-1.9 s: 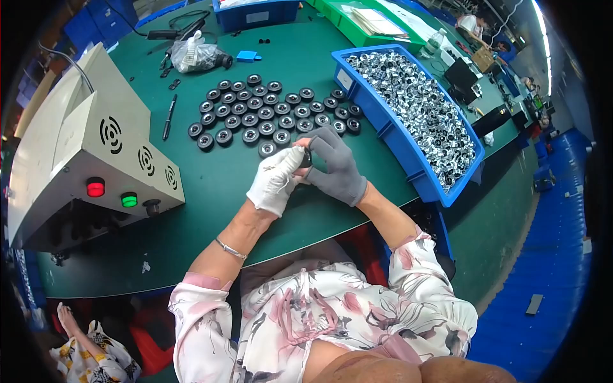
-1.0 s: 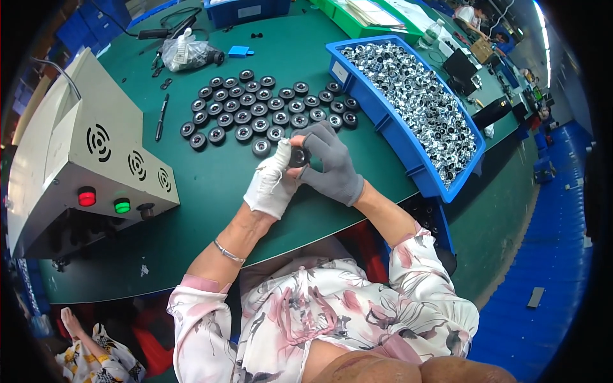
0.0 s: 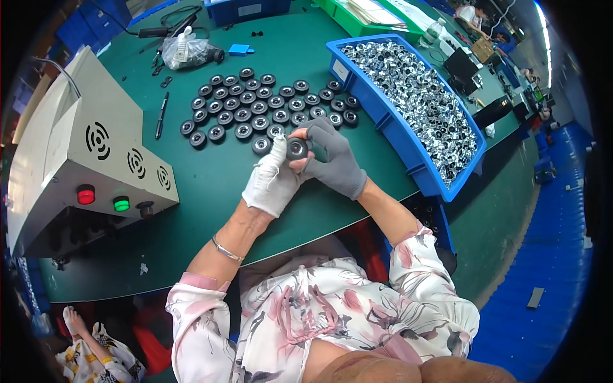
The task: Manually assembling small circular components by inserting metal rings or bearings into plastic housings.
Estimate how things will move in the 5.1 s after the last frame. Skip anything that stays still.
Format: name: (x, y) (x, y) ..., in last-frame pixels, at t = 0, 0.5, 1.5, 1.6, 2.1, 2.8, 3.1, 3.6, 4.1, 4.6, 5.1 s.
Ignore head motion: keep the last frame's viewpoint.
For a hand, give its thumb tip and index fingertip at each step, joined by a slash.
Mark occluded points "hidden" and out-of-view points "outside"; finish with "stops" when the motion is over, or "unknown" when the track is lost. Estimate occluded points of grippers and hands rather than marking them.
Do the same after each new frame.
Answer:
black rubber tire: (296, 148) (298, 148) (301, 153) (300, 154) (297, 153) (297, 145) (295, 140) stops
left hand: (279, 136)/(301, 136) (288, 141)/(300, 144) (285, 139)/(304, 141) (285, 139)/(303, 141) (280, 138)/(298, 141) (286, 138)/(298, 145) (293, 146)/(292, 140) (294, 146)/(290, 142) (292, 139)/(292, 134) (301, 145)/(296, 144) (300, 140)/(299, 128)
right hand: (295, 165)/(298, 140) (299, 162)/(296, 136) (297, 167)/(299, 141) (298, 167)/(299, 141) (295, 166)/(297, 140) (303, 147)/(301, 137) (303, 146)/(301, 136) (304, 146)/(302, 137) (302, 140)/(298, 133) (306, 144)/(307, 138) (308, 134)/(303, 129)

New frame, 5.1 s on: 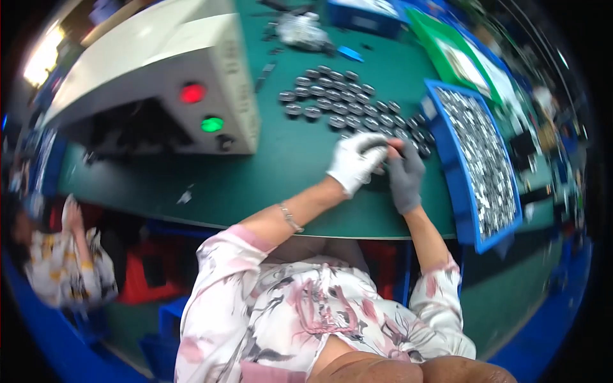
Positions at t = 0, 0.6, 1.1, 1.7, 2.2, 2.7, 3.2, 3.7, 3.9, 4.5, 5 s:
black rubber tire: (377, 147) (277, 176) hidden hidden hidden hidden hidden hidden hidden hidden hidden
black rubber tire: hidden hidden hidden hidden hidden hidden hidden hidden (180, 133) (315, 183) (366, 185)
left hand: (384, 151)/(385, 142) (273, 180)/(277, 164) (208, 118)/(205, 105) (214, 125)/(219, 107) (211, 115)/(223, 101) (216, 120)/(224, 103) (215, 125)/(216, 112) (192, 120)/(189, 108) (179, 138)/(177, 133) (328, 189)/(324, 178) (363, 182)/(373, 177)
right hand: (391, 150)/(388, 144) (291, 177)/(284, 170) (263, 196)/(256, 189) (268, 197)/(259, 190) (264, 199)/(256, 194) (263, 201)/(256, 195) (262, 202)/(256, 197) (253, 205)/(243, 200) (255, 204)/(249, 188) (312, 203)/(309, 174) (355, 194)/(366, 174)

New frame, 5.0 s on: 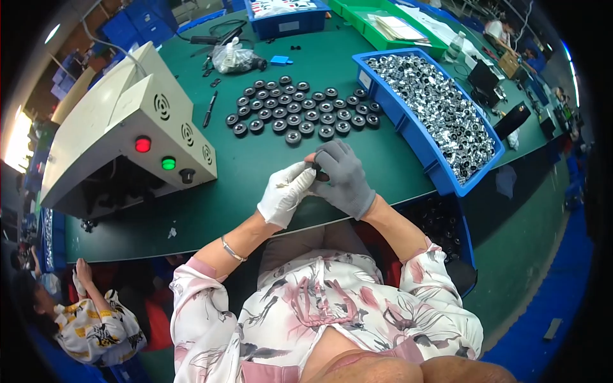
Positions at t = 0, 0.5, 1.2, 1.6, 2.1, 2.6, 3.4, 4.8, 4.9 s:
black rubber tire: (317, 171) (320, 172) (325, 158) (328, 154) (328, 149) (327, 144) hidden (334, 142) (334, 143)
chrome wheel hub: hidden (336, 165) hidden hidden hidden hidden (342, 152) hidden hidden
left hand: (311, 170)/(323, 162) (311, 165)/(333, 170) (327, 165)/(331, 158) (328, 158)/(328, 150) (330, 150)/(326, 147) (328, 144)/(327, 141) (336, 153)/(337, 138) (331, 145)/(336, 141) (333, 147)/(337, 140)
right hand: (312, 184)/(312, 162) (340, 169)/(328, 153) (337, 166)/(338, 157) (336, 162)/(336, 152) (337, 157)/(338, 148) (338, 152)/(338, 144) (344, 158)/(344, 146) (337, 151)/(337, 138) (338, 153)/(336, 139)

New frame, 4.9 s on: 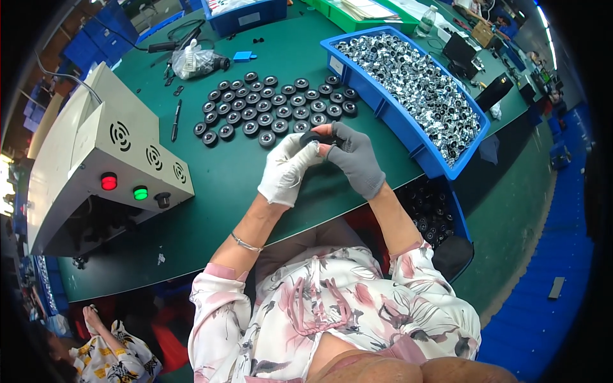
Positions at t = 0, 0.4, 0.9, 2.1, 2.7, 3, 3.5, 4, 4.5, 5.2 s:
black rubber tire: (312, 139) (317, 146) (324, 165) (311, 221) (326, 235) (331, 235) (323, 239) (331, 238) stops
left hand: (311, 144)/(314, 135) (317, 155)/(316, 140) (334, 181)/(324, 164) (315, 225)/(309, 217) (329, 238)/(327, 230) (333, 238)/(332, 231) (329, 241)/(326, 238) (331, 240)/(328, 231) (332, 240)/(330, 230) (334, 244)/(335, 234)
right hand: (318, 150)/(314, 134) (322, 158)/(322, 143) (327, 181)/(332, 161) (322, 228)/(319, 218) (340, 239)/(338, 229) (341, 239)/(335, 230) (337, 242)/(334, 235) (338, 247)/(338, 233) (341, 240)/(340, 232) (341, 248)/(337, 233)

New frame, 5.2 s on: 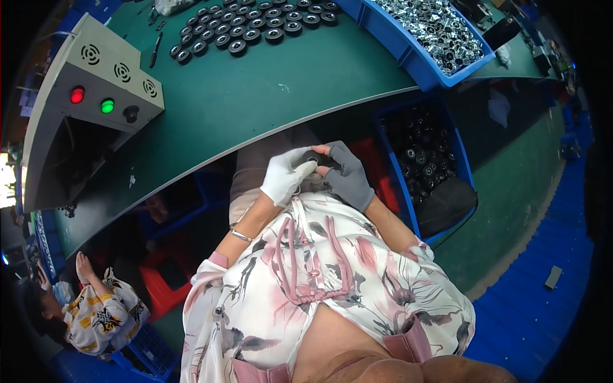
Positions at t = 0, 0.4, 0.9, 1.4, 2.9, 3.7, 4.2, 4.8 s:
black rubber tire: (313, 159) (317, 159) (307, 156) (315, 156) (311, 157) (317, 156) (321, 167) (326, 161)
chrome wheel hub: (312, 162) (316, 160) (315, 159) (314, 157) (311, 157) hidden hidden (325, 163)
left hand: (313, 162)/(316, 152) (313, 162)/(313, 151) (309, 158)/(308, 153) (310, 158)/(311, 148) (295, 148)/(319, 151) (305, 156)/(326, 153) (321, 174)/(319, 166) (317, 159)/(324, 163)
right hand: (322, 167)/(316, 148) (318, 174)/(312, 149) (320, 159)/(311, 149) (320, 169)/(313, 145) (306, 170)/(313, 146) (319, 171)/(316, 149) (329, 167)/(325, 161) (331, 163)/(324, 154)

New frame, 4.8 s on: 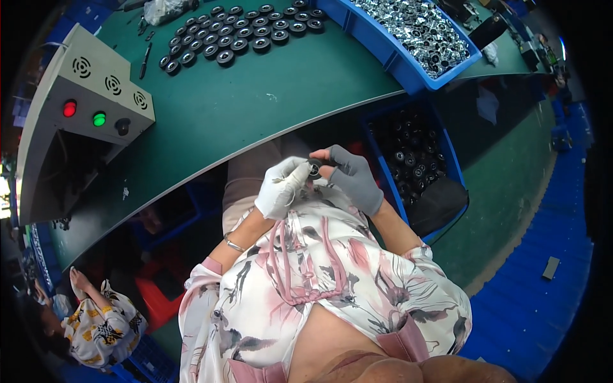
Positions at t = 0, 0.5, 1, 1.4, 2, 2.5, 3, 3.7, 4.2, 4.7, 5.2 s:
left hand: (307, 166)/(314, 170) (299, 165)/(308, 169) (301, 163)/(311, 163) (301, 163)/(312, 167) (301, 154)/(319, 153) (300, 158)/(315, 163) (307, 167)/(310, 158) (298, 162)/(310, 165) (298, 160)/(315, 160) (301, 162)/(312, 160) (304, 160)/(308, 161)
right hand: (321, 170)/(314, 161) (318, 178)/(309, 158) (319, 171)/(312, 160) (314, 183)/(312, 156) (312, 176)/(319, 154) (318, 169)/(323, 153) (319, 160)/(315, 158) (309, 175)/(309, 151) (308, 171)/(310, 145) (308, 173)/(311, 148) (314, 174)/(318, 166)

